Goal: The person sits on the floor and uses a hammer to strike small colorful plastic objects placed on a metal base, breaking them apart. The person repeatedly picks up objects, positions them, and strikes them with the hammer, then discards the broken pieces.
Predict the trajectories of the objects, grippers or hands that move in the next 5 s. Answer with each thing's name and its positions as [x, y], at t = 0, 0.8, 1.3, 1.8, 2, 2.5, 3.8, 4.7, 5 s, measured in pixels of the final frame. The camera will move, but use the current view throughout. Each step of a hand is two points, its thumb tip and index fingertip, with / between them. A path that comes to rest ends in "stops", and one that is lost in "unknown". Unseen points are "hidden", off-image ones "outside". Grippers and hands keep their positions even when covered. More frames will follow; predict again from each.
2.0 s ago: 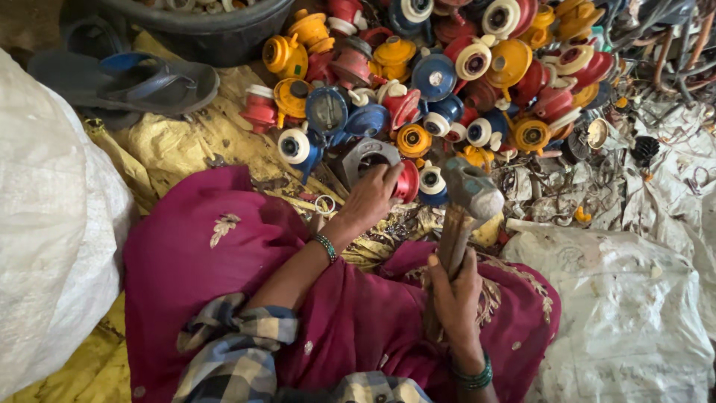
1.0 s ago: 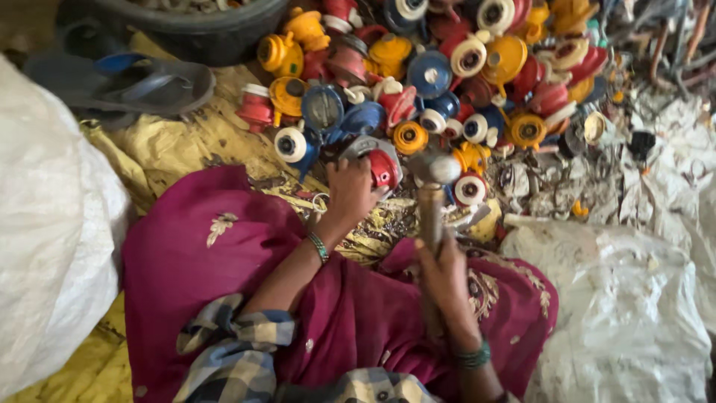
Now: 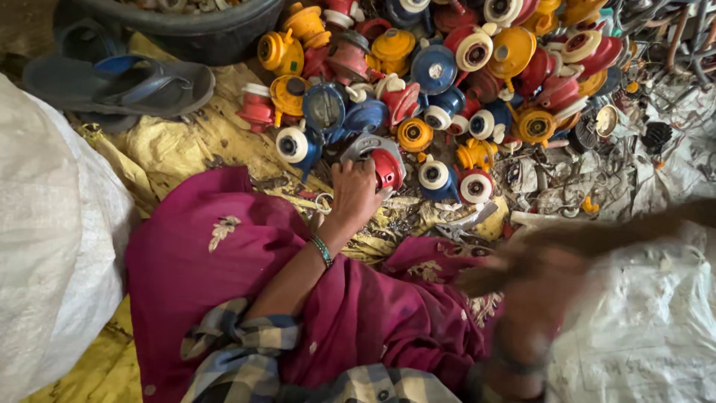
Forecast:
wooden-handled hammer: [610, 241] [470, 231] [428, 277] [424, 272] [425, 269] [424, 265] [430, 264] stops
red gas regulator: [384, 170] [419, 166] [425, 170] [432, 173] [409, 186] [376, 181] [375, 189] [377, 191] [377, 195]
left hand: [389, 191]/[370, 166] [379, 183]/[378, 169] [413, 185]/[444, 167] [441, 199]/[433, 159] [421, 221]/[399, 175] [377, 200]/[364, 160] [374, 180]/[382, 169] [391, 194]/[378, 154] [391, 222]/[376, 158]
right hand: [520, 249]/[517, 234] [471, 240]/[457, 243] [427, 264]/[419, 268] [422, 261]/[414, 264] [425, 257]/[415, 256] [429, 255]/[415, 253] [434, 252]/[418, 250] stops

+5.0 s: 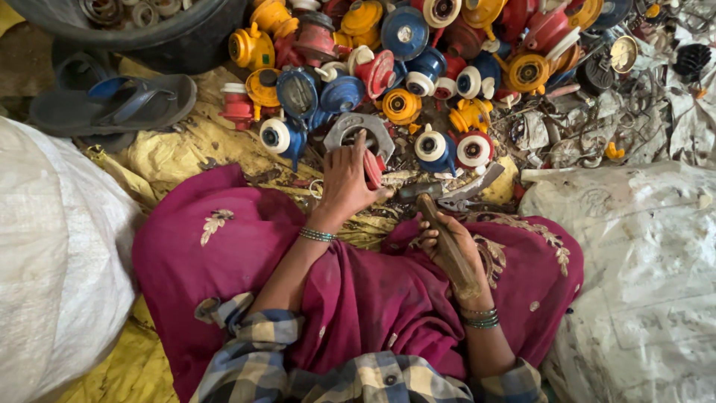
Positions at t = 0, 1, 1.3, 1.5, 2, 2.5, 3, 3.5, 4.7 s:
wooden-handled hammer: [441, 229] [439, 229] [437, 228] [444, 202] [461, 192] [446, 186] [427, 196] [410, 210] [450, 190]
red gas regulator: [371, 169] [365, 166] [365, 160] [366, 158] [366, 156] [369, 157] [368, 161] [368, 153] [371, 155]
left hand: [391, 193]/[360, 131] [372, 192]/[350, 159] [379, 179]/[348, 169] [379, 177]/[347, 180] [382, 174]/[349, 176] [382, 173]/[354, 176] [380, 174]/[357, 181] stops
right hand: [443, 214]/[424, 213] [437, 220]/[425, 222] [427, 240]/[427, 232] [431, 228]/[433, 215] [440, 221]/[449, 198] [433, 216]/[437, 206] [417, 202]/[420, 200] [403, 221]/[407, 217] [414, 208]/[410, 189]

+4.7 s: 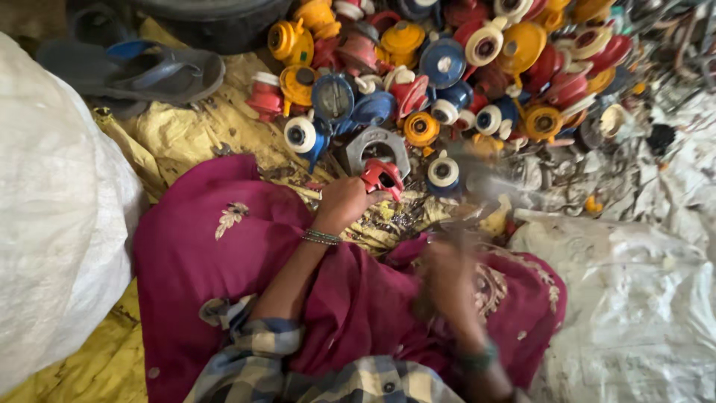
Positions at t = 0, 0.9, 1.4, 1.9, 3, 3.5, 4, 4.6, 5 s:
wooden-handled hammer: [459, 229] [465, 234] [408, 244] [427, 263] [428, 274] [433, 268] stops
red gas regulator: [381, 179] [376, 178] [370, 149] [389, 164] [403, 165] [384, 179] [393, 198] [371, 168] [377, 176]
left hand: [387, 200]/[356, 201] [380, 199]/[350, 198] [371, 184]/[351, 194] [381, 190]/[370, 156] [398, 175]/[398, 148] [382, 170]/[379, 144] [399, 218]/[401, 163] [368, 160]/[365, 139] [364, 197]/[370, 144]
right hand: [421, 239]/[420, 221] [457, 257]/[452, 253] [403, 241]/[404, 246] [428, 253]/[418, 259] [429, 256]/[416, 259] [432, 252]/[423, 257] stops

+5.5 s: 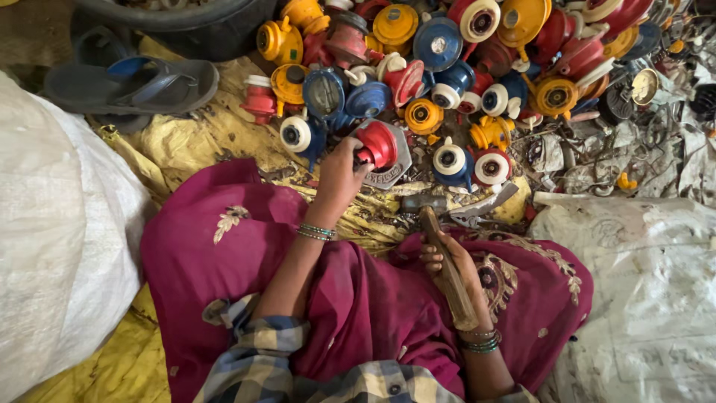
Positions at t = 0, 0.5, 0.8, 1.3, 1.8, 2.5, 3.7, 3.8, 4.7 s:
wooden-handled hammer: [442, 251] [440, 249] [439, 248] [439, 250] [439, 250] [440, 249] [434, 236] [461, 226] [483, 220]
red gas regulator: [376, 147] [391, 148] [389, 145] [386, 176] [381, 180] [390, 184] [388, 173] stops
left hand: [373, 165]/[360, 142] [397, 174]/[386, 141] [389, 166]/[395, 140] [394, 172]/[375, 156] [381, 192]/[385, 151] [393, 198]/[372, 167] [389, 178]/[376, 167] [392, 176]/[373, 167] [395, 177]/[373, 171]
right hand: [441, 232]/[427, 237] [440, 233]/[426, 237] [439, 231]/[424, 235] [438, 232]/[426, 236] [441, 233]/[425, 236] [441, 231]/[426, 234] [423, 242]/[426, 235] [447, 250]/[451, 240] [449, 230]/[447, 223]

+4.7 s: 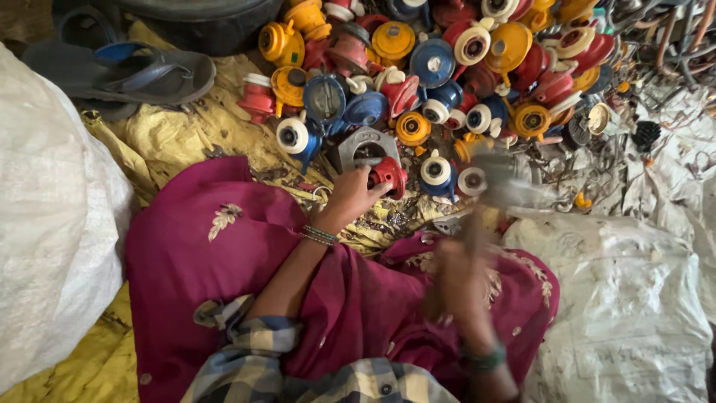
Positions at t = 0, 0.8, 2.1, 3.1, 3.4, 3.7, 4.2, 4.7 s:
wooden-handled hammer: [475, 229] [427, 245] [565, 235] [471, 228] [491, 230] [520, 235] [650, 280] [506, 237]
left hand: [391, 185]/[369, 178] [389, 188]/[377, 171] [389, 189]/[375, 164] [386, 195]/[374, 166] [385, 192]/[375, 163] [383, 193]/[372, 165] [385, 190]/[376, 166] [380, 186]/[366, 166]
right hand: [443, 238]/[441, 231] [420, 248]/[422, 249] [517, 266]/[506, 253] [431, 234]/[434, 229] [481, 261]/[472, 254] [470, 238]/[467, 224] [606, 290]/[567, 273] [502, 262]/[490, 255]

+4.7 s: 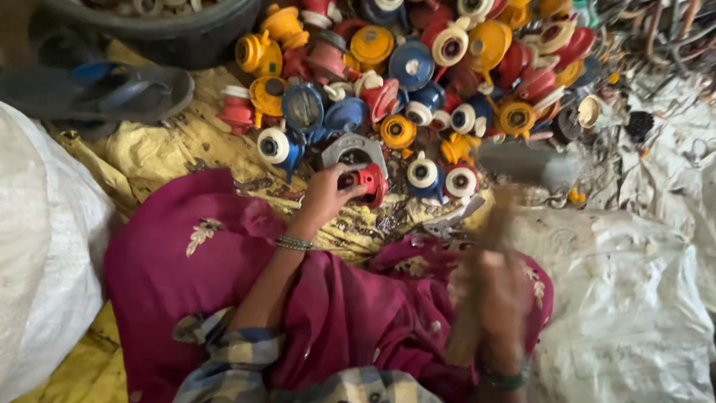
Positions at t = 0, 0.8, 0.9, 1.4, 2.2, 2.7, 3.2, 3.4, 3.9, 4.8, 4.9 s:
wooden-handled hammer: [492, 233] [641, 275] [646, 290] [418, 274] [393, 269] stops
red gas regulator: [365, 185] [365, 184] [365, 182] [371, 177] [379, 178] [387, 185] [386, 185] [387, 183] [390, 187] stops
left hand: [367, 188]/[352, 169] [365, 188]/[358, 167] [365, 187]/[360, 164] [364, 177]/[354, 166] [363, 163]/[371, 169] [393, 183]/[379, 161] [391, 187]/[381, 166] [392, 192]/[381, 159] [391, 187]/[380, 166] [382, 170]/[374, 174] [393, 187]/[371, 168]
right hand: [490, 258]/[479, 251] [617, 291]/[584, 255] [656, 313]/[626, 254] [412, 257]/[403, 272] [373, 212]/[419, 162] [374, 210]/[407, 166] [378, 213]/[405, 166] [385, 208]/[404, 166] [408, 196]/[396, 173] [411, 188]/[389, 182] [414, 189]/[390, 181]

